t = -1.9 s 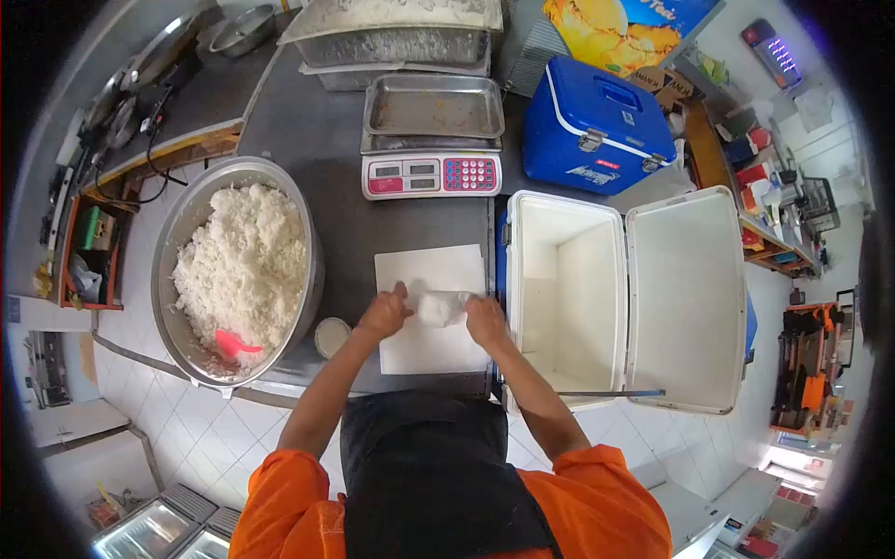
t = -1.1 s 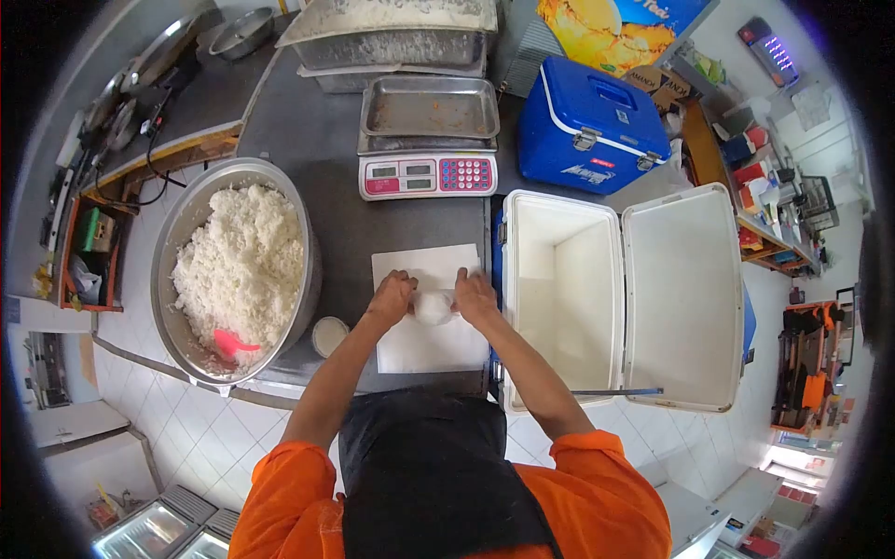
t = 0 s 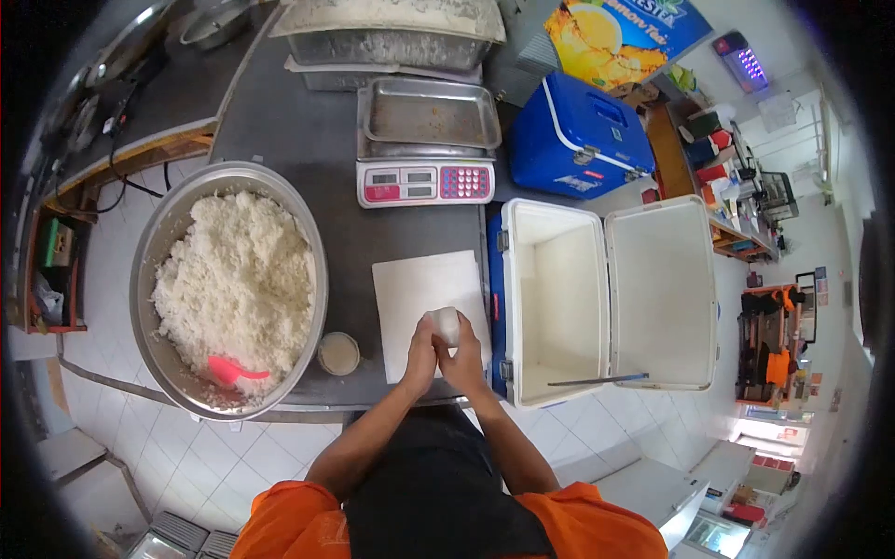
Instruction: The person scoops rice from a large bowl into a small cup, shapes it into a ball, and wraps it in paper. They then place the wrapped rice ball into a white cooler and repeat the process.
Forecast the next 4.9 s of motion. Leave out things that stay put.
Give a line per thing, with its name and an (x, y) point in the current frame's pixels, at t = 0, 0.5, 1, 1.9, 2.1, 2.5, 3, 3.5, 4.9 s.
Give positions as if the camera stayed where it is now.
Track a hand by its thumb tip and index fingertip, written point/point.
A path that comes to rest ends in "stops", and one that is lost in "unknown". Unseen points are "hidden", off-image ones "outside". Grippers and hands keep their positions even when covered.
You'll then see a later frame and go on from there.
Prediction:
paper-wrapped rice ball: (446, 326) (552, 333) (509, 320) hidden hidden hidden hidden hidden hidden
small metal cup: (338, 354) (338, 354) (338, 354) (337, 352) (375, 356) (435, 322) (438, 363) (281, 462) (162, 375)
pink rice paddle: (232, 370) (232, 370) (232, 370) (232, 370) (232, 370) (232, 370) (232, 370) (226, 369) (220, 312)
molded rice ball: (338, 354) (338, 354) (338, 354) (337, 352) (376, 356) (437, 320) (447, 320) stops
left hand: (425, 321)/(444, 328) (527, 324)/(516, 314) (518, 374)/(503, 361) (360, 348)/(312, 369) (395, 364)/(346, 356) (421, 385)/(378, 352) (388, 391)/(379, 369) (247, 457)/(274, 441) (159, 378)/(155, 364)
right hand: (438, 338)/(455, 313) (554, 342)/(561, 313) (511, 323)/(503, 313) (435, 343)/(431, 339) (403, 338)/(381, 347) (421, 336)/(431, 316) (434, 384)/(448, 348) (209, 387)/(212, 382) (188, 342)/(205, 338)

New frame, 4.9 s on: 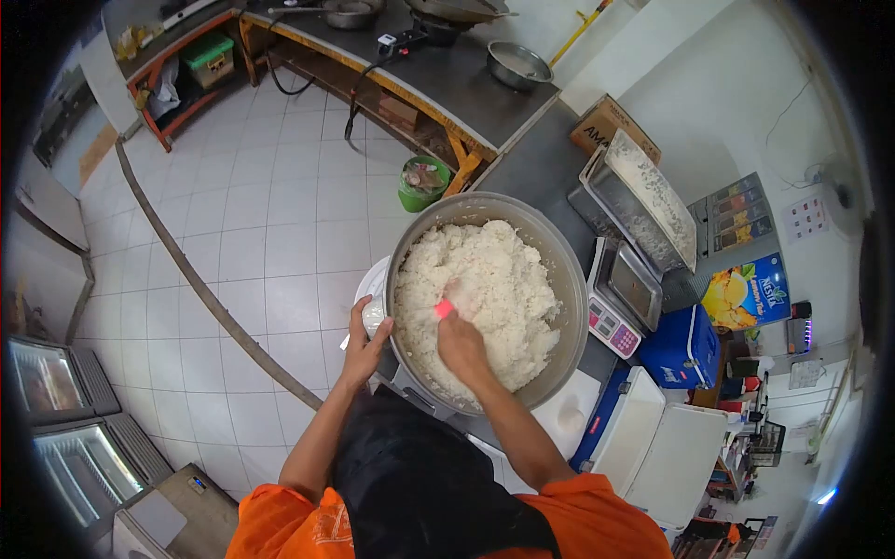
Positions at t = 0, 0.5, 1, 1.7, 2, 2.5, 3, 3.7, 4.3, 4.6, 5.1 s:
small metal cup: (375, 316) (372, 316) (374, 315) (463, 324) (447, 316) (401, 320) (449, 324) (414, 296) (390, 313) (386, 317) (406, 319)
pink rice paddle: (445, 307) (430, 336) (455, 356) (462, 326) (512, 315) (433, 365) (494, 314) (411, 342) (435, 368) (410, 336) (472, 347)
molded rice ball: hidden hidden hidden hidden (446, 312) (395, 316) (449, 320) (409, 292) (387, 309) (383, 314) (406, 318)
left hand: (388, 321)/(372, 299) (388, 317)/(373, 297) (390, 315)/(373, 294) (455, 300)/(469, 306) (426, 289)/(448, 292) (370, 296)/(399, 292) (427, 298)/(446, 297) (384, 277)/(415, 273) (363, 291)/(389, 285) (358, 296)/(384, 290) (373, 295)/(405, 289)
right hand: (451, 319)/(451, 324) (454, 349)/(450, 344) (463, 363)/(466, 370) (472, 362)/(478, 335) (534, 345)/(530, 327) (460, 365)/(449, 367) (520, 338)/(510, 325) (450, 360)/(445, 352) (469, 376)/(453, 367) (444, 355)/(440, 350) (505, 351)/(484, 346)

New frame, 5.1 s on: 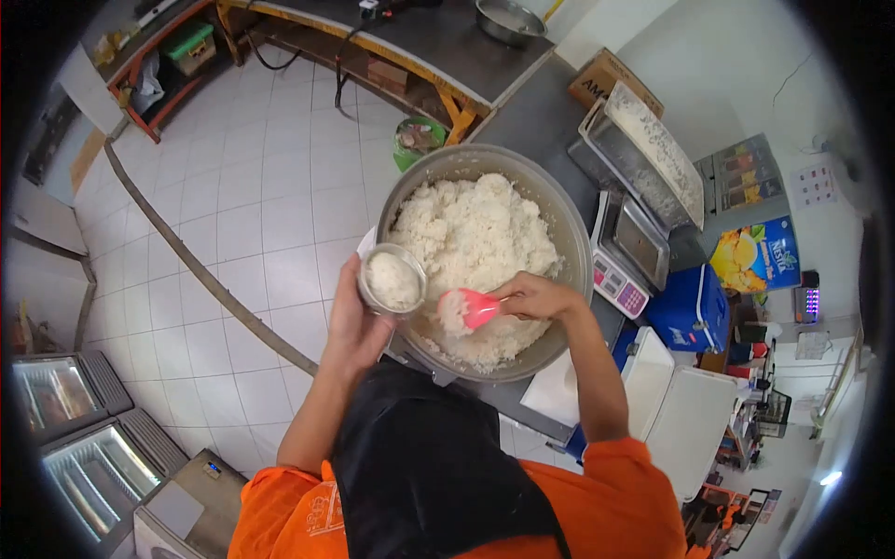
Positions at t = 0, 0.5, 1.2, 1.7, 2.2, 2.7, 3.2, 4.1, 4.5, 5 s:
small metal cup: (392, 279) (459, 274) (458, 293) (484, 343) (533, 370) (543, 370) stops
pink rice paddle: (471, 307) (463, 274) (456, 275) (427, 309) stops
molded rice ball: (578, 381) (578, 381) (578, 381) (578, 381) (578, 381) (578, 381) (578, 381) (573, 388) (562, 384) (557, 379)
white wrapping paper sheet: (558, 389) (558, 389) (558, 389) (558, 389) (558, 389) (558, 389) (569, 370) (570, 382) (558, 376) (564, 375)
molded rice ball: (393, 279) (459, 274) (458, 291) (484, 342) (533, 369) (543, 370) stops
left hand: (356, 257)/(390, 248) (442, 247)/(463, 249) (445, 257)/(467, 264) (451, 310)/(482, 308) (537, 421)/(535, 428) (542, 394)/(544, 389) (562, 392)/(555, 384) (556, 399)/(558, 398) (556, 367)/(554, 359) (568, 403)/(576, 393)
right hand: (503, 311)/(481, 306) (490, 316)/(492, 285) (490, 324)/(476, 297) (451, 386)/(531, 307) (512, 378)/(550, 362) (605, 417)/(606, 417) (574, 415)/(574, 410) (579, 420)/(576, 415) (572, 393)/(575, 392) (582, 372)/(586, 367)

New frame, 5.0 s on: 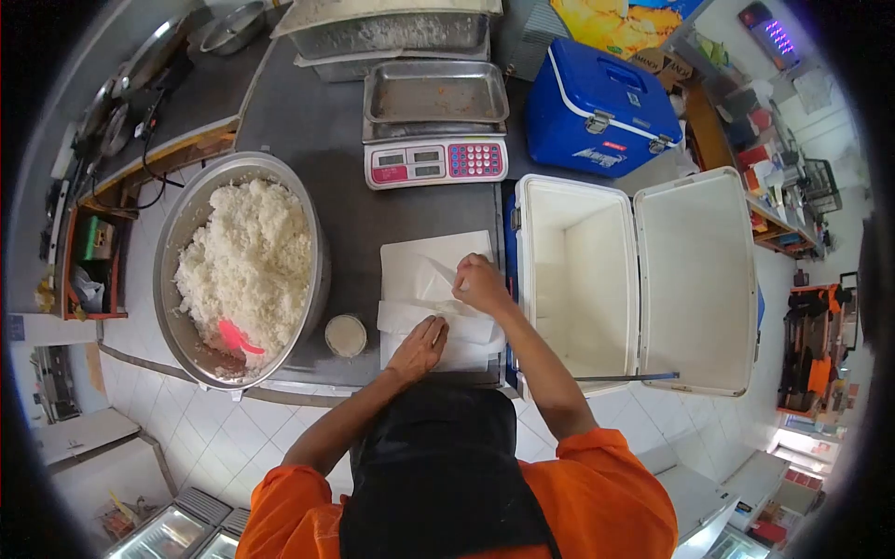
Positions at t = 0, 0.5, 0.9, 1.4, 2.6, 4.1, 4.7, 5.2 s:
small metal cup: (345, 335) (345, 335) (345, 335) (345, 335) (345, 335) (345, 335) (345, 335) (381, 333)
molded rice ball: (435, 314) (436, 320) (440, 321) (444, 321) (440, 321) (528, 291) hidden hidden
white wrapping paper sheet: (436, 306) (429, 313) (440, 324) (445, 322) (440, 322) (531, 290) hidden hidden
molded rice ball: (345, 335) (345, 335) (345, 335) (345, 335) (345, 335) (345, 335) (345, 335) (383, 333)
left hand: (441, 345)/(444, 326) (442, 341)/(442, 322) (410, 316)/(424, 304) (426, 347)/(428, 332) (423, 347)/(420, 317) (463, 352)/(454, 341) (385, 357)/(344, 377) (395, 345)/(345, 325)
right hand: (453, 291)/(458, 281) (456, 325)/(456, 319) (454, 339)/(457, 328) (458, 343)/(459, 327) (442, 344)/(457, 314) (537, 287)/(532, 275) (561, 260)/(567, 248) (421, 324)/(405, 325)

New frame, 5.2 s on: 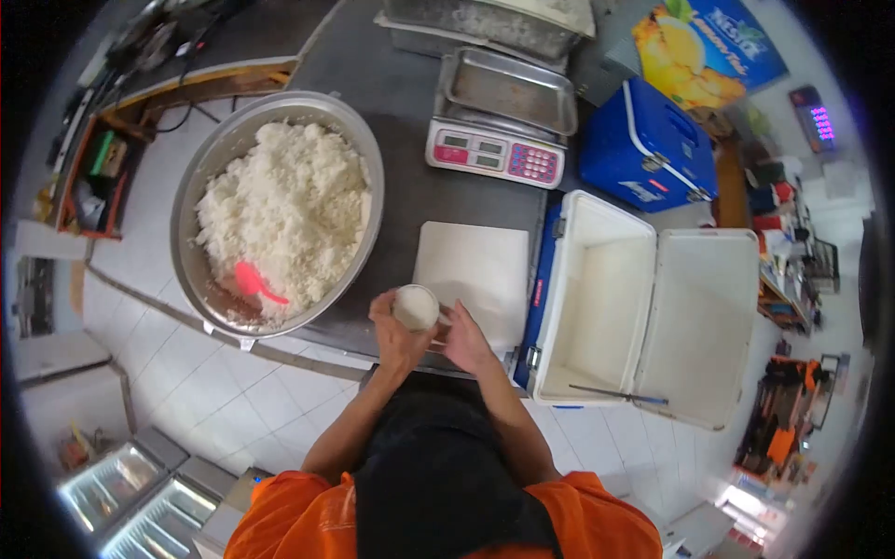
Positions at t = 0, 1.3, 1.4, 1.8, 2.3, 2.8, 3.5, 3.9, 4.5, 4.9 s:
small metal cup: (415, 307) (359, 392) (332, 399) (228, 388) (191, 287) (187, 281) (189, 279) (175, 286) (184, 283) (184, 284)
pink rice paddle: (255, 282) (255, 282) (255, 282) (237, 283) (217, 192) (215, 256) (266, 283) (262, 261) (239, 265) (279, 278)
molded rice ball: (415, 307) (481, 282) stops
left hand: (428, 321)/(384, 292) (341, 363)/(366, 356) (304, 372)/(337, 367) (195, 381)/(218, 369) (177, 284)/(184, 279) (181, 278)/(178, 266) (183, 278)/(180, 263) (165, 285)/(167, 272) (182, 280)/(173, 269) (178, 280)/(180, 269)
right hand: (457, 306)/(437, 304) (333, 349)/(333, 317) (278, 320)/(278, 302) (235, 280)/(240, 277) (212, 201)/(221, 195) (207, 261)/(213, 253) (259, 280)/(265, 279) (251, 267)/(254, 272) (234, 264)/(235, 259) (270, 279)/(271, 289)

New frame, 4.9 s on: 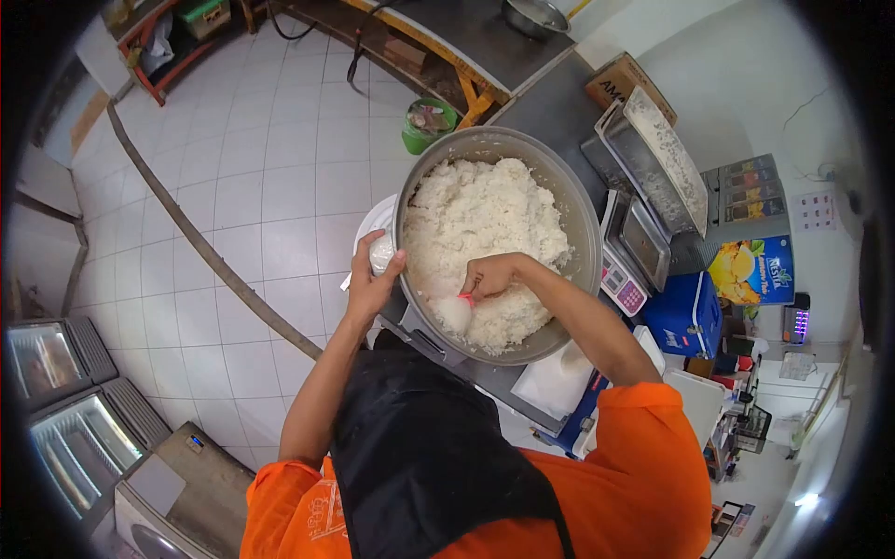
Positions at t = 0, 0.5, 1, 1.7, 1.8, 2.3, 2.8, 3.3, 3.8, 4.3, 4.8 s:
small metal cup: (382, 253) (468, 260) (467, 236) (405, 237) (416, 240) (470, 252) (478, 263) (429, 251) (556, 392) (524, 349) (524, 349)
pink rice paddle: (463, 299) (505, 232) (534, 240) (472, 312) (491, 293) (524, 252) (501, 263) (464, 300) (446, 293) stops
left hand: (404, 253)/(387, 234) (456, 237)/(468, 233) (460, 209)/(481, 214) (380, 214)/(413, 208) (390, 216)/(422, 211) (458, 224)/(485, 227) (476, 232)/(495, 242) (411, 222)/(441, 221) (521, 393)/(525, 407) (552, 402)/(545, 399) (538, 388)/(537, 382)
right hand: (479, 302)/(469, 310) (523, 253)/(517, 248) (549, 280)/(552, 256) (508, 307)/(492, 305) (532, 298)/(514, 290) (559, 291)/(565, 261) (537, 305)/(528, 282) (484, 321)/(508, 272) (538, 405)/(574, 382) (551, 375)/(577, 353) (586, 406)/(587, 405)

